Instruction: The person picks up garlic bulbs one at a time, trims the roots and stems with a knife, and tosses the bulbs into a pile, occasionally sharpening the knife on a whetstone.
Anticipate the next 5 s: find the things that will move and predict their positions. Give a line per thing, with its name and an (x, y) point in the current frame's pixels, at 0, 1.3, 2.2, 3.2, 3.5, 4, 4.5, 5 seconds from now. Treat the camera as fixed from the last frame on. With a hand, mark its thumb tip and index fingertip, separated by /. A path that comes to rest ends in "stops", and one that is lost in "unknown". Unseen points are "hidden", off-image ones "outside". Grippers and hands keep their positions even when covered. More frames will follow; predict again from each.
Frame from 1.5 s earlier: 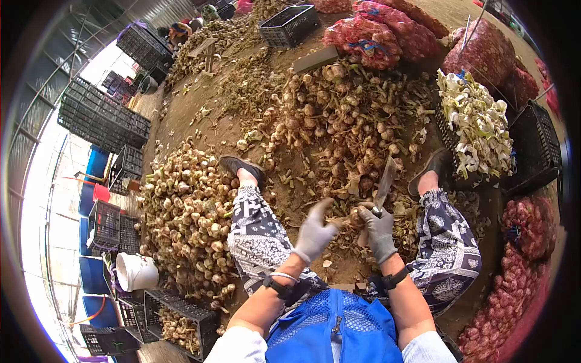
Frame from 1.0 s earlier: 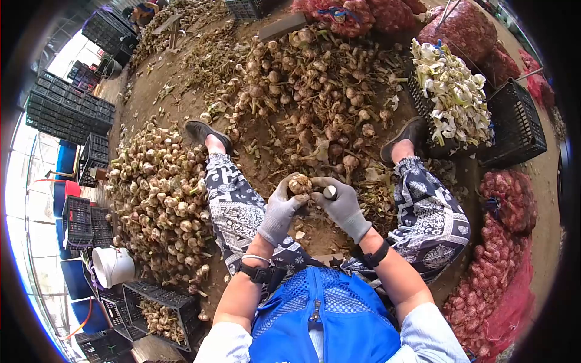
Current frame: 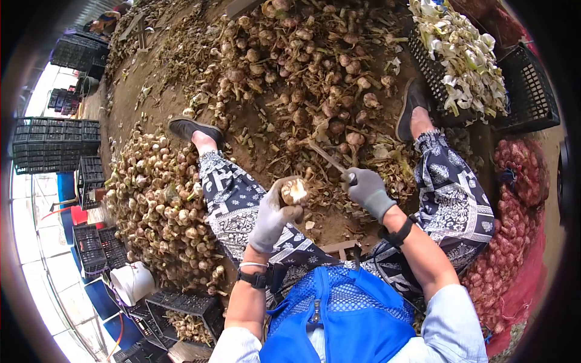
broad-bladed knife: (332, 162) (340, 199) (357, 143) (360, 131) (317, 164) (306, 185) (334, 161) (330, 164)
garlic bulb: (293, 191) (274, 180) hidden hidden hidden hidden hidden hidden
garlic bulb: hidden hidden (298, 146) (330, 157) (310, 167) (312, 175) (308, 178) (300, 181)
left hand: (300, 209)/(300, 182) (272, 178)/(281, 180) (300, 145)/(293, 148) (332, 167)/(325, 148) (319, 178)/(317, 165) (314, 192)/(313, 173) (316, 195)/(314, 169) (308, 190)/(309, 177)
right hand: (347, 181)/(343, 178) (337, 207)/(341, 206) (345, 168)/(347, 167) (337, 158)/(337, 151) (336, 178)/(335, 165) (338, 193)/(332, 184) (348, 182)/(345, 177) (351, 186)/(347, 177)

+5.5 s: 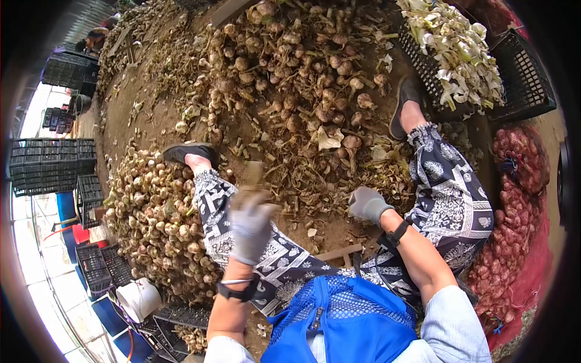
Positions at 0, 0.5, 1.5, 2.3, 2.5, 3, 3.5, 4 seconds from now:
broad-bladed knife: (352, 200) (328, 196) (327, 185) (344, 187) (342, 163) (348, 158) (343, 133) (303, 195)
garlic bulb: (252, 198) (281, 190) (309, 187) (208, 202) hidden hidden hidden hidden
garlic bulb: hidden hidden hidden hidden hidden (291, 139) (321, 168) (304, 181)
left hand: (267, 211)/(270, 207) (257, 176)/(270, 187) (309, 192)/(296, 175) (215, 194)/(217, 194) (199, 204)/(191, 196) (298, 161)/(295, 148) (329, 184)/(306, 163) (310, 201)/(303, 179)
right hand: (352, 204)/(350, 203) (324, 206)/(321, 200) (340, 197)/(341, 198) (341, 197)/(341, 195) (335, 184)/(341, 187) (341, 175)/(345, 176) (326, 158)/(323, 158) (334, 197)/(330, 186)

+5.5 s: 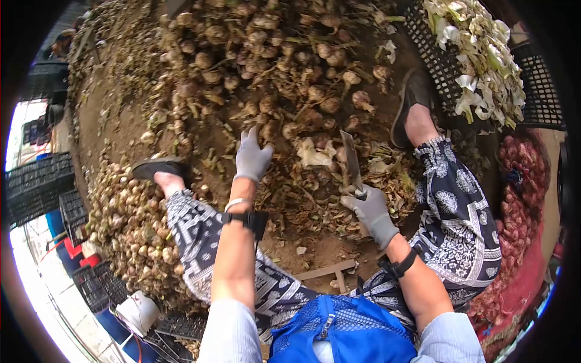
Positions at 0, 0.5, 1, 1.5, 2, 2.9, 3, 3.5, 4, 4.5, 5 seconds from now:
broad-bladed knife: (352, 165) (348, 157) (294, 245) (294, 239) (299, 238) (341, 171) (339, 167) (362, 152) (292, 236) (309, 203) (315, 212)
garlic bulb: (269, 132) (313, 196) (300, 215) (298, 212) (296, 221) hidden hidden hidden hidden hidden hidden
garlic bulb: (290, 131) (290, 131) (290, 131) (290, 131) (290, 131) (290, 131) (290, 131) (303, 162) (298, 220) (294, 229) (245, 259)
left hand: (268, 143)/(254, 126) (324, 212)/(312, 183) (296, 243)/(294, 224) (305, 239)/(297, 216) (302, 253)/(293, 229) (170, 256)/(162, 245) (205, 219)/(197, 200) (314, 175)/(300, 149) (302, 238)/(295, 209) (299, 249)/(295, 223) (268, 268)/(275, 272)
right hand: (342, 200)/(345, 195) (325, 192)/(323, 182) (336, 242)/(330, 235) (336, 239)/(332, 232) (330, 237)/(323, 230) (339, 204)/(342, 200) (334, 202)/(337, 197) (338, 185)/(338, 178) (336, 238)/(327, 228) (337, 224)/(332, 213) (342, 232)/(339, 228)

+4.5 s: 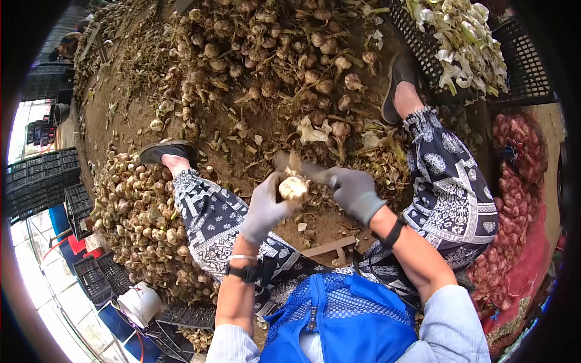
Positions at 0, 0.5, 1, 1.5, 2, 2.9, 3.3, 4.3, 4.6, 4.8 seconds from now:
broad-bladed knife: (306, 169) (312, 179) (319, 158) (308, 182) (340, 135) (290, 183) (291, 188) (348, 125) (354, 121) (361, 115)
garlic bulb: (292, 188) (246, 209) (296, 199) (255, 213) hidden hidden hidden hidden hidden hidden
garlic bulb: (269, 90) (269, 90) (269, 90) (269, 90) (269, 90) (296, 166) (303, 171) hidden hidden hidden
garlic bulb: hidden hidden hidden hidden hidden hidden hidden (314, 96) (305, 108) (310, 136)
left hand: (297, 206)/(293, 182) (267, 220)/(274, 221) (293, 196)/(299, 187) (276, 228)/(280, 227) (236, 119)/(222, 102) (303, 186)/(294, 157) (311, 189)/(300, 162) (281, 140)/(273, 114) (303, 122)/(292, 112) (305, 151)/(295, 134)
right hand: (333, 188)/(328, 178) (339, 198)/(336, 195) (302, 193)/(300, 191) (335, 200)/(332, 194) (330, 166)/(331, 161) (331, 189)/(324, 180) (332, 193)/(326, 183) (342, 158)/(346, 155) (345, 151)/(347, 148) (337, 143)/(337, 139)

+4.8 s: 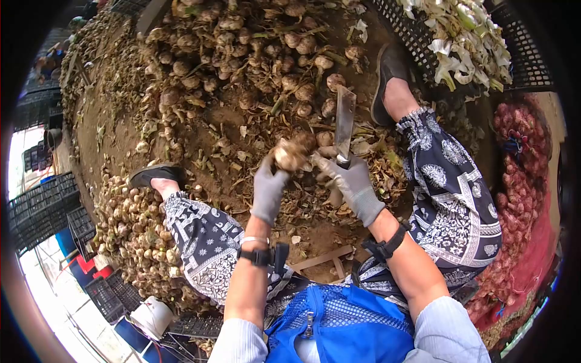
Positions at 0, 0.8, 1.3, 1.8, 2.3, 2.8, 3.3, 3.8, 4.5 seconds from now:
broad-bladed knife: (344, 127) (272, 229) (275, 233) (287, 187) (363, 129) (378, 120) (274, 221) (310, 176) (330, 152)
garlic bulb: (290, 155) (275, 212) (278, 209) (268, 233) hidden hidden hidden hidden hidden
large garlic bulb: (324, 139) (324, 139) (324, 139) (324, 139) (324, 139) (333, 145) (275, 200) (292, 243) hidden
left hand: (286, 170)/(276, 150) (286, 228)/(270, 199) (280, 231)/(264, 201) (286, 250)/(292, 229) (195, 236)/(183, 221) (336, 156)/(325, 133) (285, 229)/(277, 203) (299, 272)/(295, 219) (163, 256)/(143, 246)
right hand: (319, 163)/(320, 157) (319, 228)/(314, 221) (312, 218)/(307, 210) (315, 212)/(308, 200) (344, 165)/(344, 162) (353, 150)/(356, 148) (316, 218)/(305, 207) (337, 199)/(333, 191) (326, 190)/(328, 186)

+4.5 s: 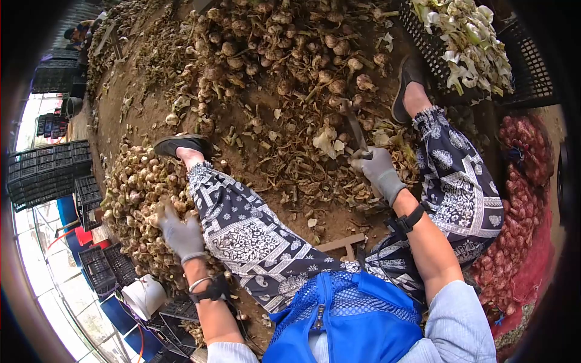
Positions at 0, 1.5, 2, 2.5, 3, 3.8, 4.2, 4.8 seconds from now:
broad-bladed knife: (358, 132) (313, 179) (347, 146) (343, 164) (396, 116) (323, 167) (335, 143) (365, 149)
garlic bulb: (332, 120) (320, 162) (316, 180) (225, 199) hidden hidden hidden hidden
garlic bulb: hidden hidden hidden hidden (332, 131) (325, 156) (323, 168) hidden
left hand: (183, 213)/(165, 199) (330, 189)/(318, 156) (327, 197)/(321, 166) (245, 199)/(246, 191) (345, 151)/(335, 133) (330, 173)/(322, 152) (333, 176)/(329, 156) (218, 211)/(209, 199)
right hand: (352, 165)/(353, 163) (353, 183)/(349, 175) (365, 169)/(362, 163) (366, 184)/(362, 180) (377, 142)/(379, 141) (356, 177)/(347, 165) (354, 168)/(350, 160) (357, 164)/(359, 160)

